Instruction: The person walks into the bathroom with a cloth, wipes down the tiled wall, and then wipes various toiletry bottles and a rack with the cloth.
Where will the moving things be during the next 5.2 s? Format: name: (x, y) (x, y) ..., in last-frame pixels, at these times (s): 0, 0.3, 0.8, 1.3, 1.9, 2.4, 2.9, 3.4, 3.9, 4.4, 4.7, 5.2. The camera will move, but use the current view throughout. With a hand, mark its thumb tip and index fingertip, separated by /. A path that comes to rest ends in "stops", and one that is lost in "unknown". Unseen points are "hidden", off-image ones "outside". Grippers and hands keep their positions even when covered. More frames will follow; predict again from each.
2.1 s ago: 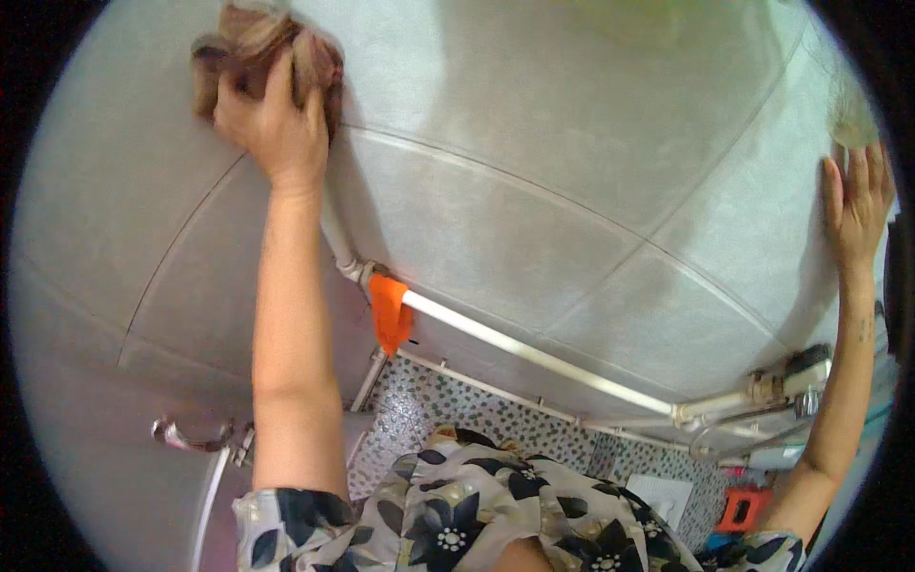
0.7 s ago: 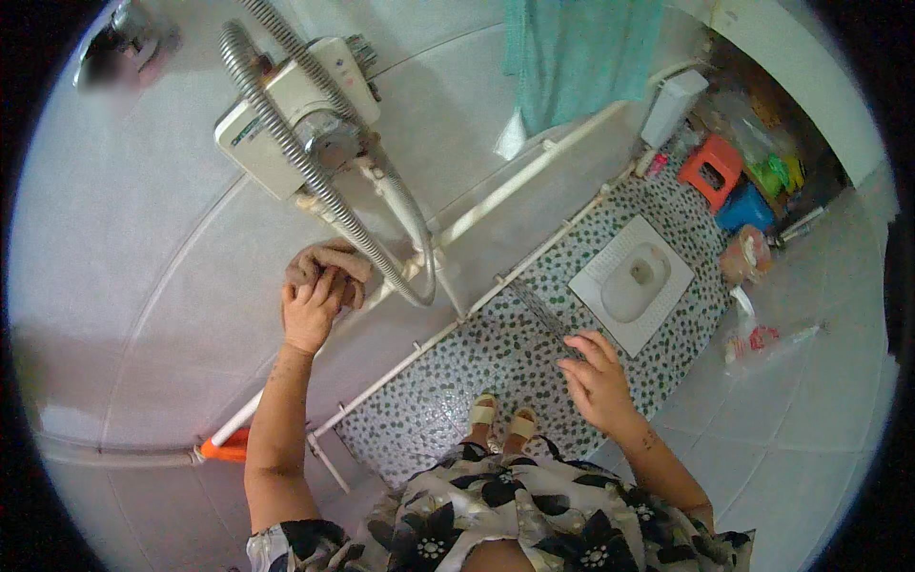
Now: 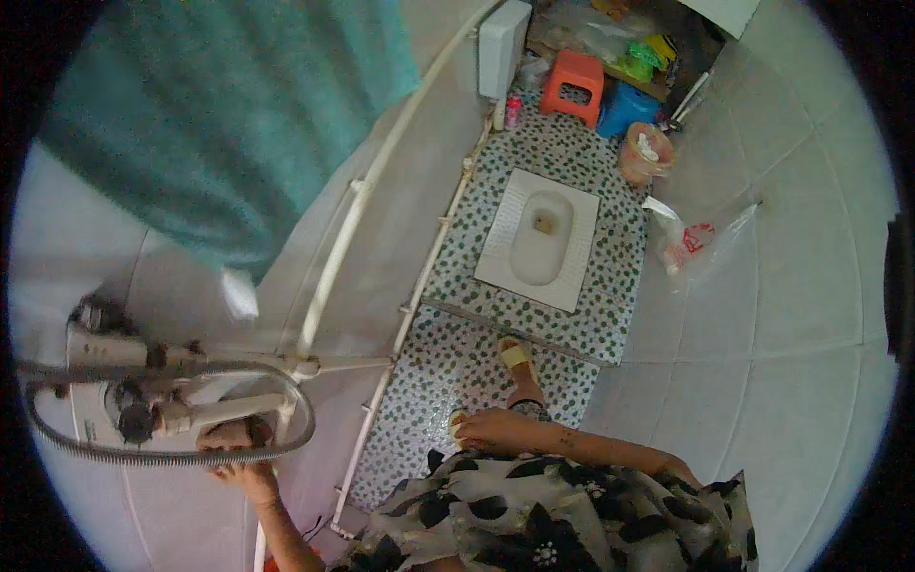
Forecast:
brown cleaning cloth: (236, 439) (236, 446) (235, 458) (235, 472) (130, 500) (270, 506) (50, 309) hidden (76, 128) (60, 163) hidden (88, 178)
left hand: (257, 444)/(235, 436) (268, 417)/(243, 410) (274, 394)/(249, 384) (242, 446)/(219, 440) (170, 472)/(154, 468) (297, 509)/(278, 502) (364, 550)/(306, 518) (230, 380)/(218, 334) (193, 569)/outside (123, 481)/(94, 492) (124, 479)/(96, 488) (121, 472)/(91, 481)
right hand: (470, 449)/(456, 439) (495, 403)/(482, 399) (518, 385)/(505, 382) (498, 353)/(488, 354) (422, 481)/(409, 478) (394, 497)/(365, 475) (94, 365)/(41, 315) unknown

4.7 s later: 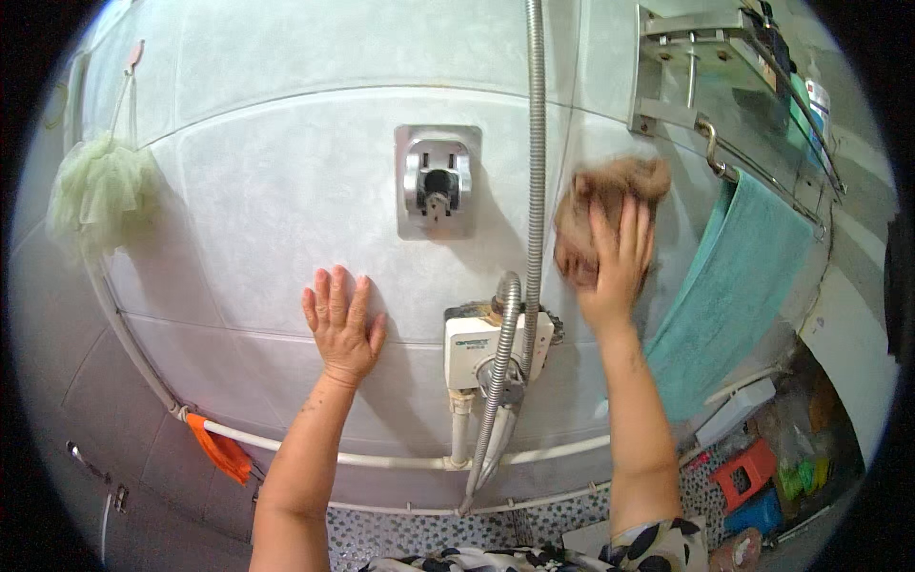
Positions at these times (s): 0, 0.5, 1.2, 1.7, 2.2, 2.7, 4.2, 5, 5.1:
brown cleaning cloth: (606, 214) (625, 272) (572, 107) outside (602, 230) (602, 328) (647, 511) (858, 289) (870, 253)
left hand: (382, 312)/(368, 276) (388, 310)/(376, 272) (382, 315)/(371, 277) (388, 317)/(379, 281) (382, 313)/(374, 278) (377, 316)/(373, 282) (749, 218)/(767, 190) (753, 245)/(755, 207) (756, 247)/(753, 207)
right hand: (577, 260)/(597, 212) (605, 305)/(624, 262) (554, 143)/(583, 73) outside (565, 274)/(596, 221) (575, 349)/(611, 316) (657, 508)/(655, 489) (872, 282)/(863, 266) (882, 255)/(872, 239)

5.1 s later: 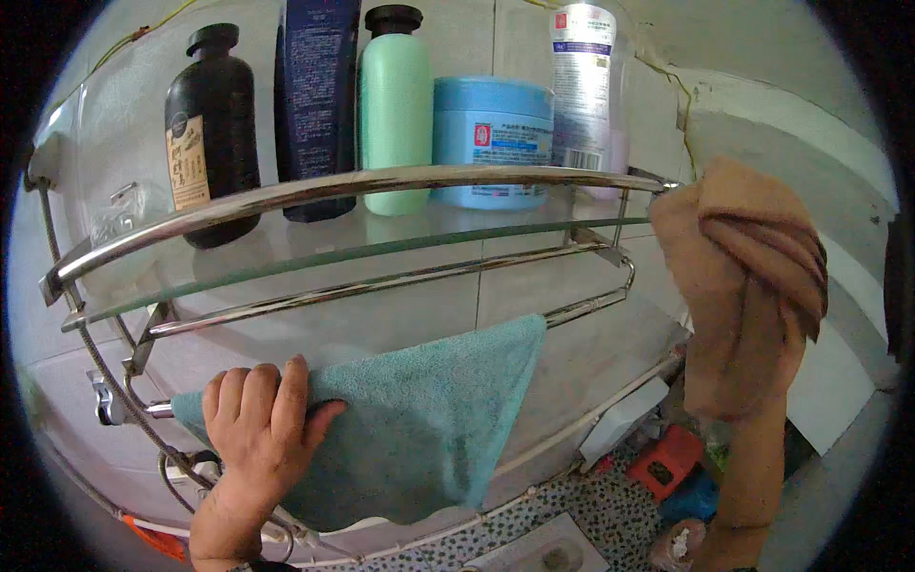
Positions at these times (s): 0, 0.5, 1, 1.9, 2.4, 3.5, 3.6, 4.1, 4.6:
brown cleaning cloth: (743, 279) (771, 246) (802, 284) (776, 301) (726, 461) (751, 395) (694, 429) (729, 469) (667, 508)
clear pump bottle of lavender soap: (588, 97) (588, 97) (591, 86) (689, 372) (673, 366) (678, 419) (650, 369) (689, 443) (680, 405)
left hand: (333, 404)/(294, 362) (357, 396)/(317, 331) (622, 88)/(528, 30) (703, 367)/(673, 304) (686, 390)/(631, 317) (676, 471)/(649, 411) (653, 462)/(627, 407) (676, 506)/(663, 428) (667, 477)/(637, 395)
right hand: (773, 280)/(748, 249) (799, 225)/(779, 206) (833, 275)/(816, 245) (779, 337)/(773, 265) (668, 472)/(733, 417) (717, 435)/(746, 378) (677, 473)/(700, 422) (664, 505)/(698, 462) (643, 525)/(663, 489)

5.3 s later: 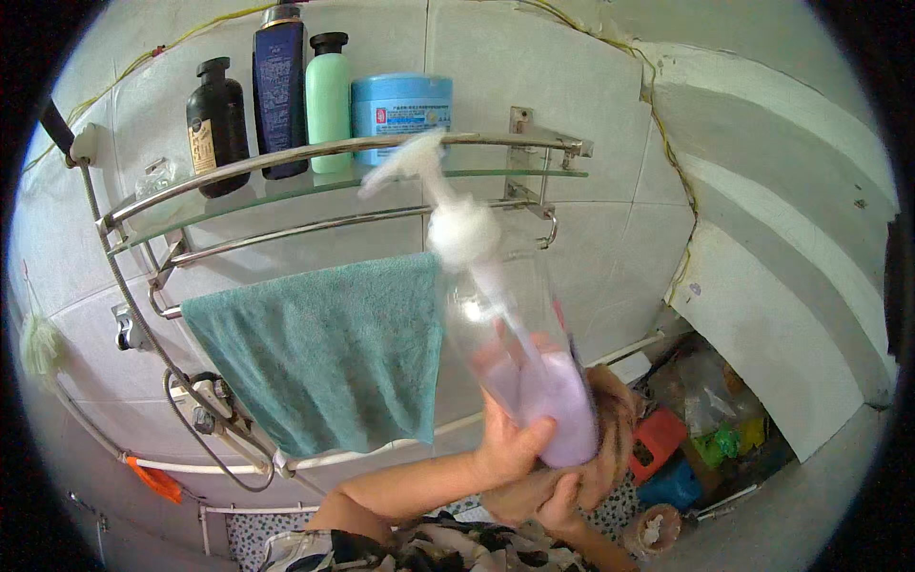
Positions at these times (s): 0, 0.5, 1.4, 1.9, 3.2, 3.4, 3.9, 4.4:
brown cleaning cloth: (593, 458) (569, 434) (516, 448) (511, 455) (557, 433) (549, 468) (556, 499) (545, 443)
clear pump bottle of lavender soap: (518, 343) (639, 92) (523, 80) (508, 81) stops
light blue jar: (402, 117) (402, 117) (402, 117) (402, 117) (594, 328) (553, 405) (540, 436) (512, 425)
left hand: (554, 419)/(515, 335) (672, 69)/outside (543, 78)/(470, 53) (483, 40)/outside (596, 358)/(615, 230) (555, 453)/(572, 373) (532, 498)/(505, 376) (520, 480)/(496, 383)
right hand: (570, 453)/(548, 430) (561, 460)/(558, 428) (490, 487)/(520, 450) (497, 489)/(517, 450) (588, 428)/(550, 389) (598, 426)/(542, 393) (587, 444)/(552, 421) (527, 480)/(544, 434)

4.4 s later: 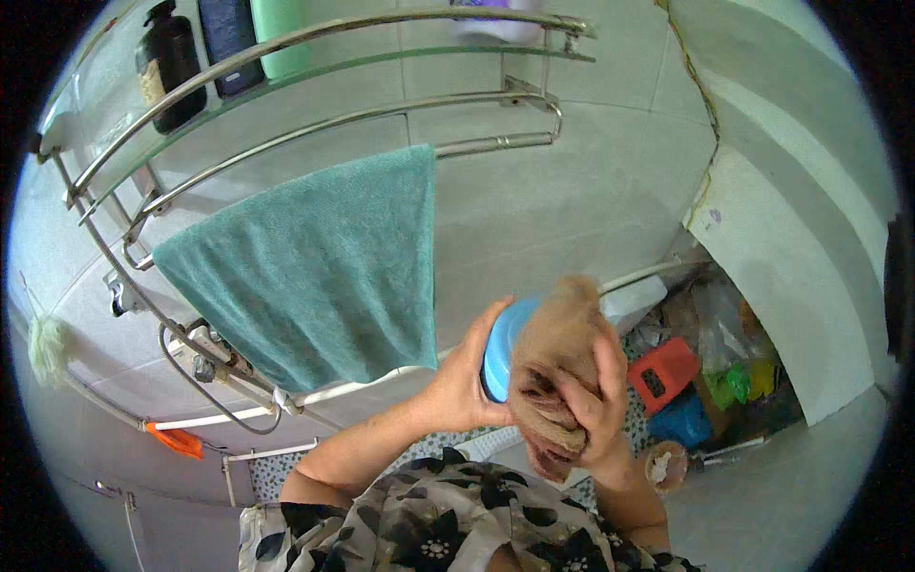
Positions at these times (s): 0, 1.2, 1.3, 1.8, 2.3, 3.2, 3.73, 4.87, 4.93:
brown cleaning cloth: (558, 375) (540, 403) (553, 378) (551, 384) (551, 378) (564, 357) (578, 343) (496, 368) (515, 354)
light blue jar: (520, 350) (506, 189) outside outside (413, 5) stops
mint green bottle with black cap: (282, 31) (282, 31) (282, 31) (282, 31) (282, 31) hidden (515, 325) (467, 342) (479, 355)
left hand: (529, 416)/(502, 301) (534, 344)/(365, 106) (583, 70)/outside outside outside unknown
right hand: (535, 418)/(557, 364) (595, 402)/(554, 370) (595, 400)/(560, 368) (576, 422)/(561, 395) (572, 417)/(559, 395) (577, 404)/(563, 379) (567, 345)/(529, 321) (479, 393)/(480, 325) (513, 361)/(497, 304)

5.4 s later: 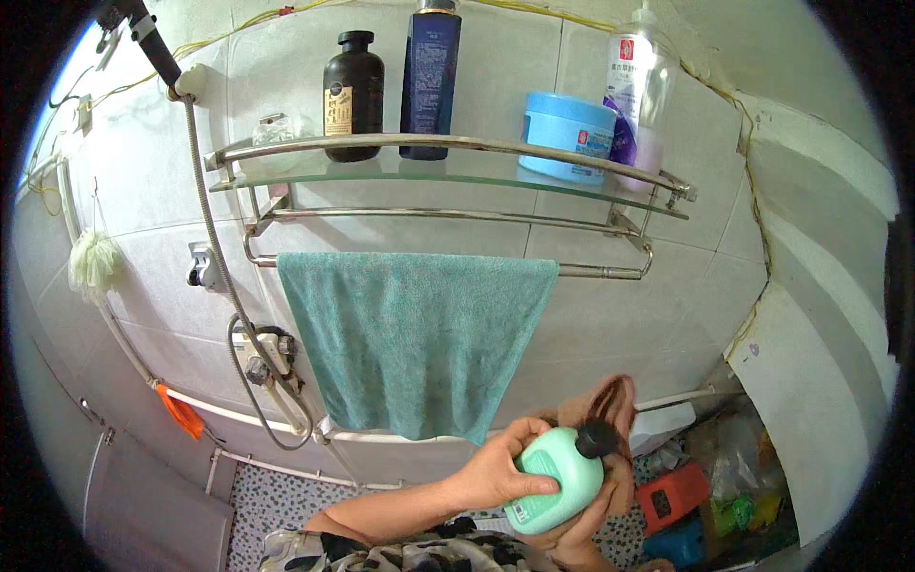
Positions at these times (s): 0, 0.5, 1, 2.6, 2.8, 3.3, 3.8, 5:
brown cleaning cloth: (603, 429) (602, 437) (565, 461) (631, 435) (575, 415) (558, 459) (549, 476) (548, 465)
mint green bottle with black cap: (558, 478) (539, 457) (521, 9) (508, 116) stops
dark blue pump bottle: (430, 80) (430, 80) (430, 80) (588, 378) (535, 445) (559, 384) (524, 403) (524, 406)
left hand: (555, 482)/(551, 431) (561, 497)/(555, 443) (544, 54)/(485, 13) (597, 378)/(555, 271) (548, 437)/(536, 383) (543, 444)/(551, 399) (517, 409)/(523, 381) (528, 447)/(496, 391)
right hand: (592, 478)/(576, 446) (586, 466)/(586, 445) (576, 492)/(570, 462) (559, 477)/(597, 422) (553, 460)/(595, 388) (531, 497)/(558, 433) (551, 484)/(544, 448) (554, 451)/(544, 415)

